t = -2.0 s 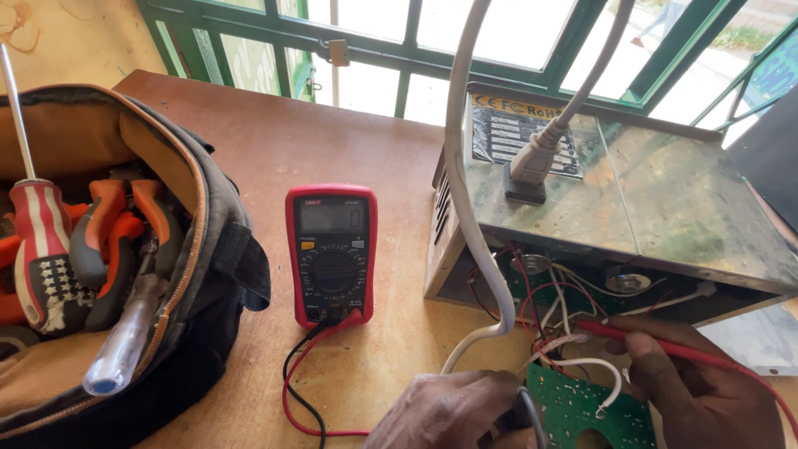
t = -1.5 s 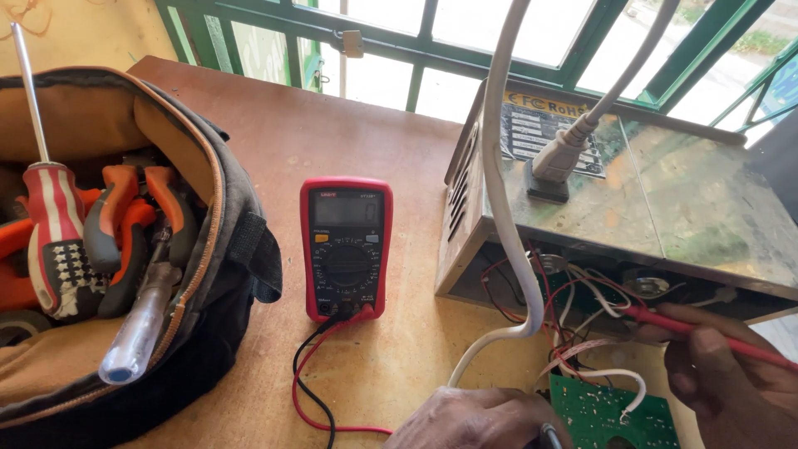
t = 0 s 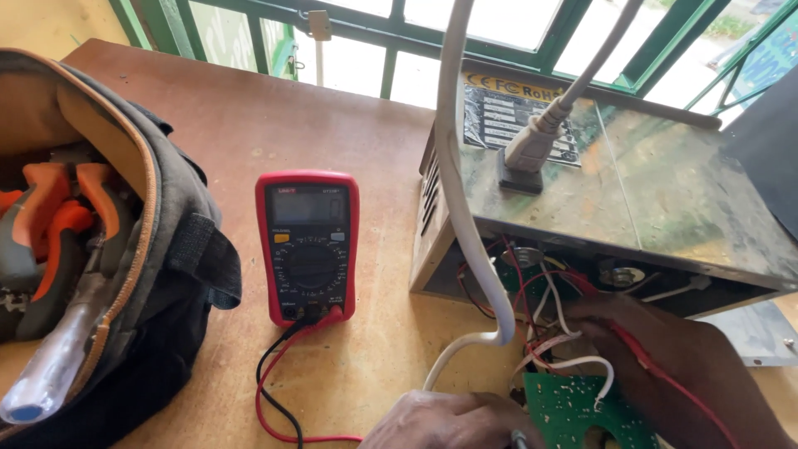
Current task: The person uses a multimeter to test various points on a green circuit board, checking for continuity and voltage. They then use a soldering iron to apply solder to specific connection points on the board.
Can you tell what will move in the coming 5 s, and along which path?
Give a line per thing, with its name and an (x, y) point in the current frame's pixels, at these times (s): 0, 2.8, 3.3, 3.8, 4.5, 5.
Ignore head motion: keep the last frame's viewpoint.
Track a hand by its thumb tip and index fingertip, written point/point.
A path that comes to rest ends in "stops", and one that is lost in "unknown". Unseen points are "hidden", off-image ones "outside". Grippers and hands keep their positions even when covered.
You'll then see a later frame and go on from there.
red multimeter probe: (614, 327) hidden (705, 359) (732, 381) (740, 429) (729, 440)
black multimeter probe: (517, 438) hidden hidden (486, 424) (535, 416) (517, 408)
green circuit board: (586, 417) hidden hidden (599, 425) (609, 435) (609, 435)

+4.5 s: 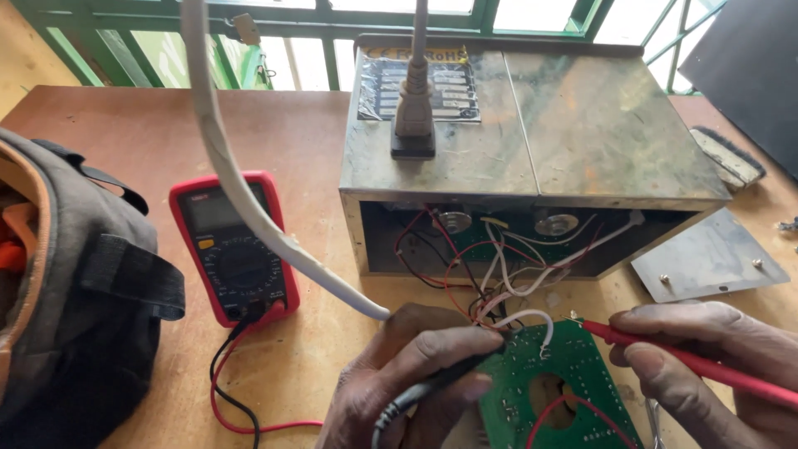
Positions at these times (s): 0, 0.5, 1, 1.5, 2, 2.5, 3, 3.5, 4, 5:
red multimeter probe: (680, 359) (664, 372) (668, 364) (646, 380) (632, 386) (631, 379) (619, 385) (621, 386) (606, 371) (619, 358)
black multimeter probe: (443, 375) (437, 371) (435, 363) (443, 370) (453, 381) (456, 378) (458, 378) (460, 379) (475, 373) (484, 397)
left hand: (486, 382)/(497, 340) (475, 370)/(484, 340) (471, 367)/(480, 335) (478, 370)/(489, 340) (492, 379)/(504, 340) (495, 376)/(505, 339) (495, 378)/(506, 339) (496, 374)/(506, 343) (509, 367)/(518, 346) (527, 394)/(536, 349)
right hand: (630, 342)/(617, 319) (598, 361)/(600, 326) (634, 352)/(627, 328) (608, 378)/(589, 349) (595, 398)/(568, 358) (596, 390)/(572, 351) (594, 398)/(567, 360) (584, 399)/(560, 359) (597, 347)/(585, 371) unknown

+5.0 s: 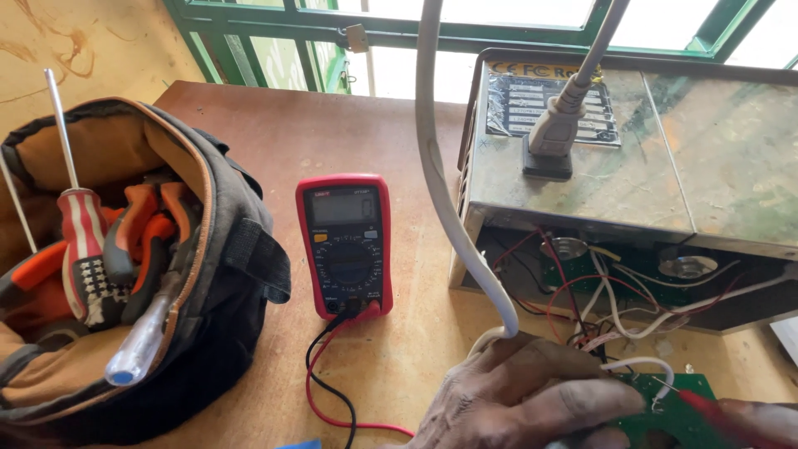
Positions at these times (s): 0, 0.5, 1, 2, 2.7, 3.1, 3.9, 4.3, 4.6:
red multimeter probe: (713, 425) (731, 416) (727, 432) outside outside outside outside stops
black multimeter probe: (574, 440) (309, 275) (337, 261) (252, 274) outside outside stops
left hand: (626, 448)/(642, 400) (357, 274)/(343, 270) (340, 266)/(345, 290) (285, 321)/(313, 281) outside/(618, 410) outside/(616, 399) stops

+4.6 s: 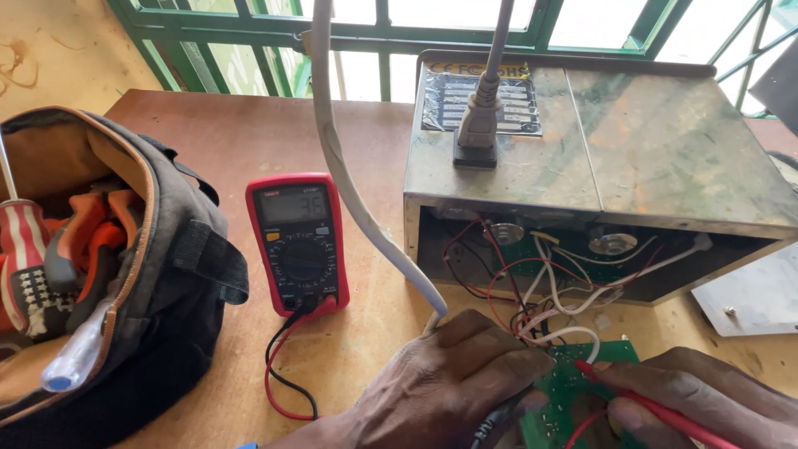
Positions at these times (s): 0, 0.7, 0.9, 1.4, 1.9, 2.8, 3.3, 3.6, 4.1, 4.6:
red multimeter probe: (655, 408) (657, 408) (655, 407) (653, 404) (644, 399) stops
right hand: (615, 409)/(589, 373) (611, 407)/(587, 373) (611, 406)/(589, 374) (611, 403)/(587, 376) (609, 399)/(592, 365) (607, 394)/(590, 365) (610, 396)/(589, 365) (611, 400)/(593, 365) (614, 403)/(596, 366) (618, 399)/(601, 364)

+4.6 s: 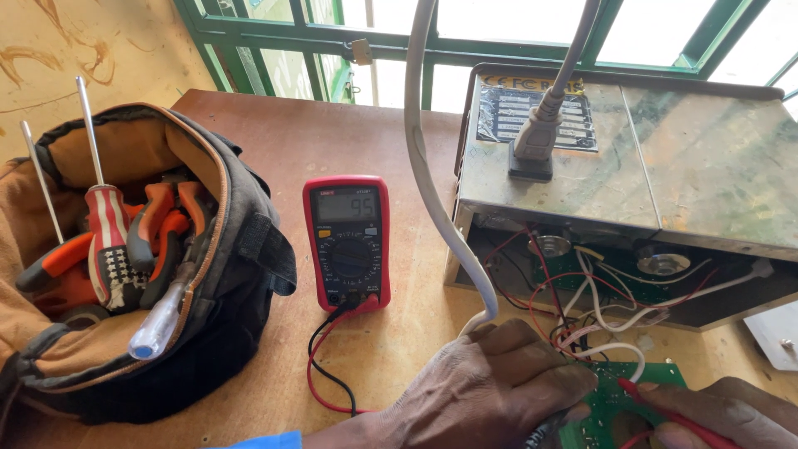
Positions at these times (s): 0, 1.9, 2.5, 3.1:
red multimeter probe: (681, 422) (738, 410) (776, 383) outside
black multimeter probe: (547, 429) hidden hidden outside
left hand: (584, 414)/(596, 382) (578, 444)/(583, 429) (576, 447)/(558, 435) outside
right hand: (656, 425)/(638, 387) (719, 417)/(692, 380) (760, 391)/(752, 361) outside

